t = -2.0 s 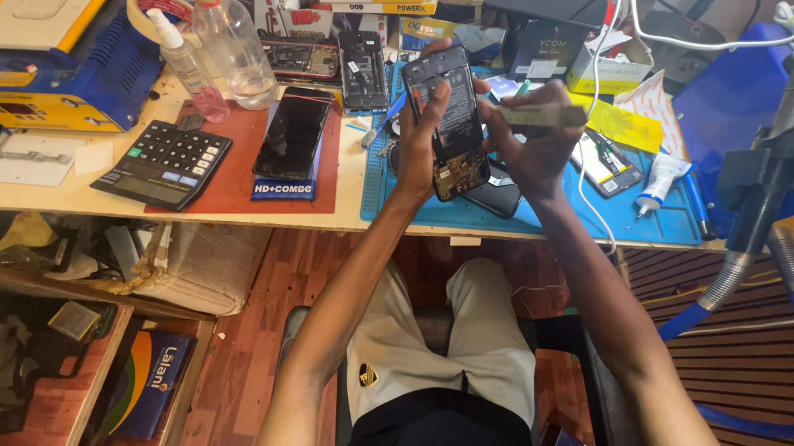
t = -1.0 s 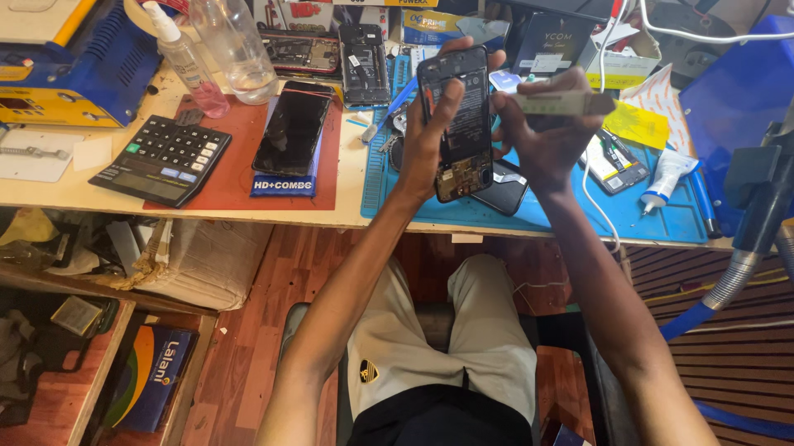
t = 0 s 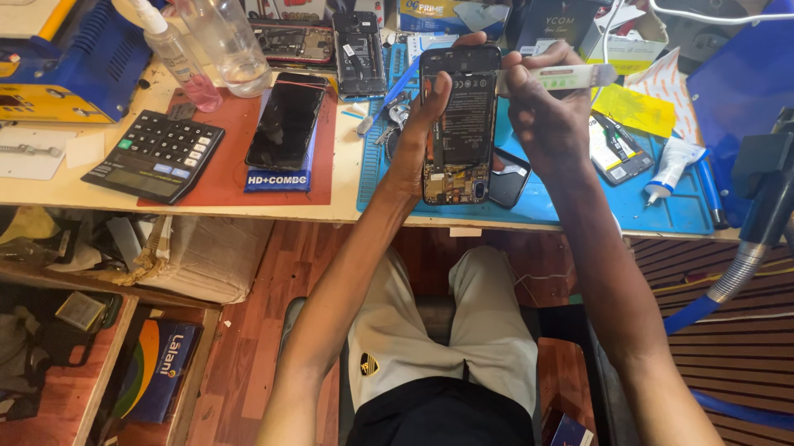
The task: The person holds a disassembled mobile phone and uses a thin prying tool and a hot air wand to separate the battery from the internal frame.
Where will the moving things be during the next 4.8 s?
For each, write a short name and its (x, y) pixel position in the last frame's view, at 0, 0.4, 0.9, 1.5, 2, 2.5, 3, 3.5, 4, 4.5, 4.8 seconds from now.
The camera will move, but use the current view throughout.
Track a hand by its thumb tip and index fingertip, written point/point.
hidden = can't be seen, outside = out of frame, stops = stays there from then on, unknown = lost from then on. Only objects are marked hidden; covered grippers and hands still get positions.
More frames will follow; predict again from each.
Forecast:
opened phone with exposed battery: (459, 124) (456, 126) (422, 108) (429, 113) (430, 115) (428, 115) (424, 114) stops
thin flat metal prying tool: (558, 78) (557, 75) (464, 24) (447, 24) (448, 28) (445, 30) (441, 31) (441, 31) (450, 27) (451, 28) (444, 28)
teal squeeze bottle with nozzle: hidden (502, 115) (502, 115) (490, 46) (484, 56) (484, 56) (484, 57) (527, 20) (506, 79) (500, 87) (511, 36)
left hand: (440, 80)/(477, 37) (456, 88)/(469, 40) (354, 76)/(399, 35) (364, 91)/(390, 52) (366, 94)/(394, 53) (363, 95)/(391, 53) (362, 95)/(389, 52) (357, 90)/(386, 45) stops
right hand: (517, 67)/(536, 69) (498, 80)/(511, 76) (500, 106)/(522, 71) (468, 77)/(486, 19) (475, 80)/(470, 40) (476, 86)/(476, 41) (478, 85)/(477, 42) (522, 28)/(541, 4) (487, 98)/(509, 65) (483, 113)/(526, 61) (499, 61)/(518, 13)

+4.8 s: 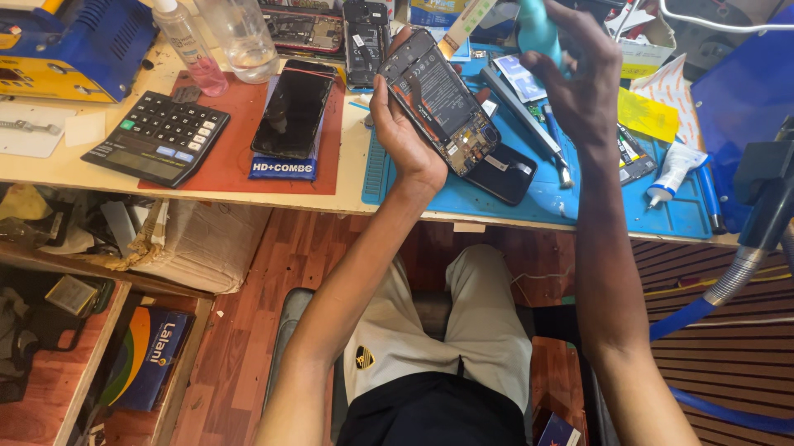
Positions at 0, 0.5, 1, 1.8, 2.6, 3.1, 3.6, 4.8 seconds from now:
opened phone with exposed battery: (438, 103) (436, 102) (437, 101) (437, 100) (439, 105) (441, 106) (452, 108) (470, 117)
thin flat metal prying tool: (469, 20) (465, 24) (465, 24) (464, 23) (475, 11) (482, 10) (493, 15) (560, 19)
teal squeeze bottle with nozzle: (538, 31) (517, 53) (518, 54) (523, 57) (541, 68) (523, 97) (517, 110) (517, 110)
left hand: (377, 77)/(410, 31) (375, 79)/(405, 34) (375, 77)/(407, 31) (373, 78)/(406, 31) (375, 76)/(408, 34) (377, 78)/(412, 36) (391, 73)/(430, 32) (410, 56)/(469, 34)
right hand: (522, 57)/(545, 9) (496, 80)/(511, 35) (501, 83)/(512, 39) (504, 89)/(517, 42) (514, 86)/(527, 52) (498, 124)/(516, 72) (539, 10)/outside (509, 43)/(511, 35)

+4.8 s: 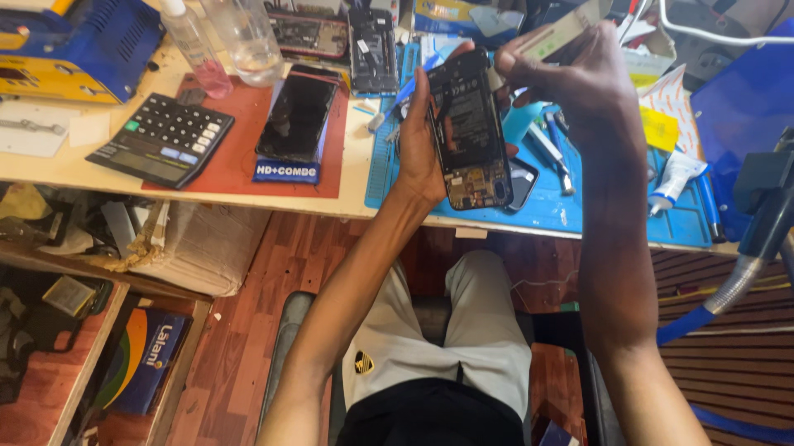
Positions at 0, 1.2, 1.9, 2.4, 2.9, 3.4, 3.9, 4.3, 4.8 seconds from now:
thin flat metal prying tool: (557, 36) (551, 44) (551, 45) (554, 45) (554, 53) (552, 62) (556, 69) (553, 70) (560, 65)
left hand: (411, 70)/(469, 49) (415, 73)/(470, 50) (416, 76)/(470, 52) (413, 69)/(469, 51) (412, 75)/(469, 54) (406, 73)/(463, 44) (418, 74)/(475, 79) (425, 70)/(476, 84) (421, 66)/(471, 70)
right hand: (508, 58)/(510, 51) (502, 66)/(506, 56) (502, 67)/(503, 59) (506, 69)/(523, 56) (506, 77)/(525, 61) (501, 83)/(513, 69) (503, 91)/(511, 67) (500, 89)/(506, 72) (505, 84)/(517, 67)

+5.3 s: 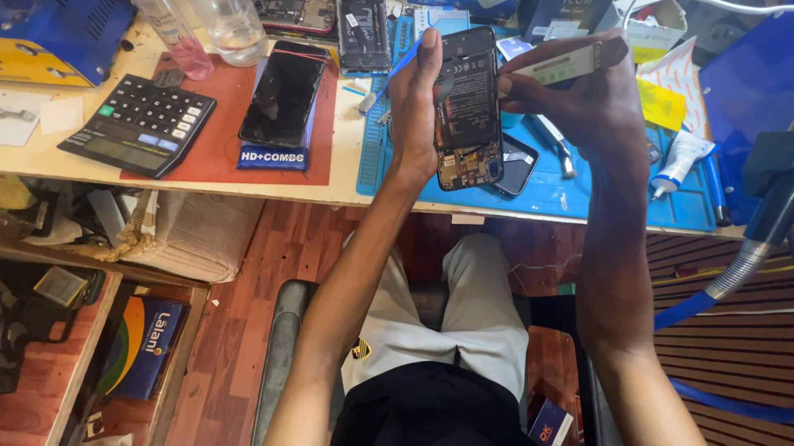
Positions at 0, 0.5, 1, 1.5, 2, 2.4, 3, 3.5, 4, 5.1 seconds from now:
thin flat metal prying tool: (564, 64) (569, 69) (558, 72) (558, 68) (561, 90) (560, 89) (555, 89) (549, 84) (579, 61) (566, 75)
left hand: (428, 34)/(467, 45) (426, 31)/(478, 42) (427, 37)/(481, 52) (422, 35)/(481, 53) (419, 38)/(455, 54) (420, 38)/(479, 50) (423, 35)/(482, 47) (425, 35)/(485, 51) (426, 32)/(491, 25) (438, 29)/(507, 34)
right hand: (501, 80)/(507, 66) (521, 82)/(515, 71) (507, 83)/(503, 76) (509, 79)/(505, 72) (500, 109)/(502, 94) (509, 98)/(505, 94) (517, 93)/(506, 89) (510, 88)/(504, 82) (510, 62)/(524, 46) (527, 70)/(525, 62)

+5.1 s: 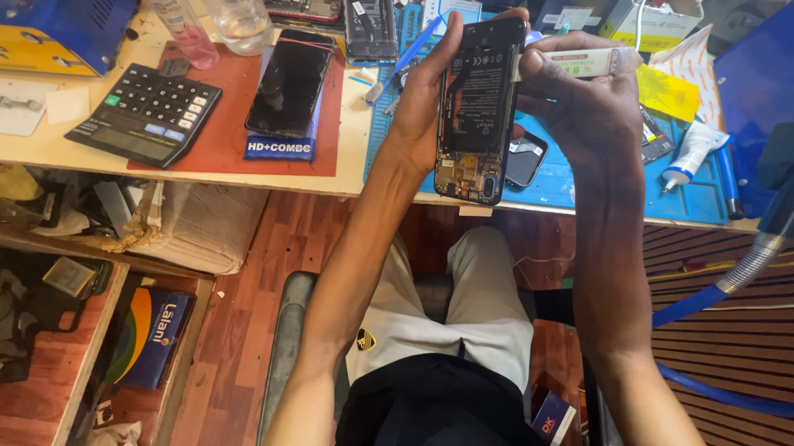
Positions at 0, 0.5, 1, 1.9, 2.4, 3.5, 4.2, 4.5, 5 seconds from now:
opened phone with exposed battery: (479, 109) (474, 91) (461, 91) (461, 97) (461, 95) (458, 93) (455, 91) (455, 97) (460, 98)
thin flat metal prying tool: (578, 62) (493, 23) (485, 17) (492, 25) (492, 24) (478, 29) (483, 1) (493, 1) (502, 6)
teal squeeze bottle with nozzle: (562, 31) (562, 31) (564, 28) (549, 33) (561, 32) (558, 46) (538, 45) (523, 62) (549, 35)
left hand: (447, 13)/(517, 18) (430, 11)/(473, 16) (396, 42)/(444, 18) (399, 46)/(449, 23) (399, 45)/(454, 29) (394, 47)/(451, 35) (381, 46)/(425, 11) (383, 47)/(430, 13) (392, 50)/(436, 16)
right hand: (537, 57)/(535, 49) (589, 26)/outside (550, 55)/(569, 0) (555, 63)/(571, 25) (578, 69)/(602, 25) (573, 81)/(580, 43) (518, 73)/(532, 44) (499, 88)/(537, 46) (525, 71)/(563, 8)

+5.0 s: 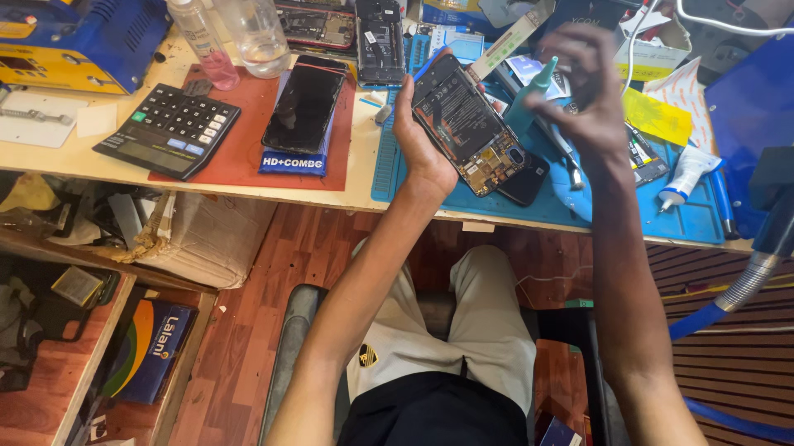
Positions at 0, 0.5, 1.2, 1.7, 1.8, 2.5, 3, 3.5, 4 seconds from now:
opened phone with exposed battery: (469, 123) (489, 124) (500, 137) (488, 117) (489, 116) (482, 127) (479, 132) stops
thin flat metal prying tool: (509, 41) (575, 48) (588, 68) (586, 79) (590, 87) (559, 101) (558, 104) (555, 108) (548, 111)
left hand: (406, 78)/(448, 49) (454, 55)/(499, 40) (472, 58)/(531, 52) (450, 41)/(503, 32) (459, 34)/(510, 31) (451, 50)/(498, 48) (446, 56)/(491, 45) (444, 54)/(491, 48) (447, 56)/(487, 59)
right hand: (530, 99)/(565, 43) (528, 72)/(532, 66) (542, 88)/(559, 57) (522, 100)/(533, 87) (527, 102)/(542, 92) (513, 110)/(527, 110) (501, 113)/(525, 114) (499, 116)/(520, 115) (491, 117)/(510, 116)

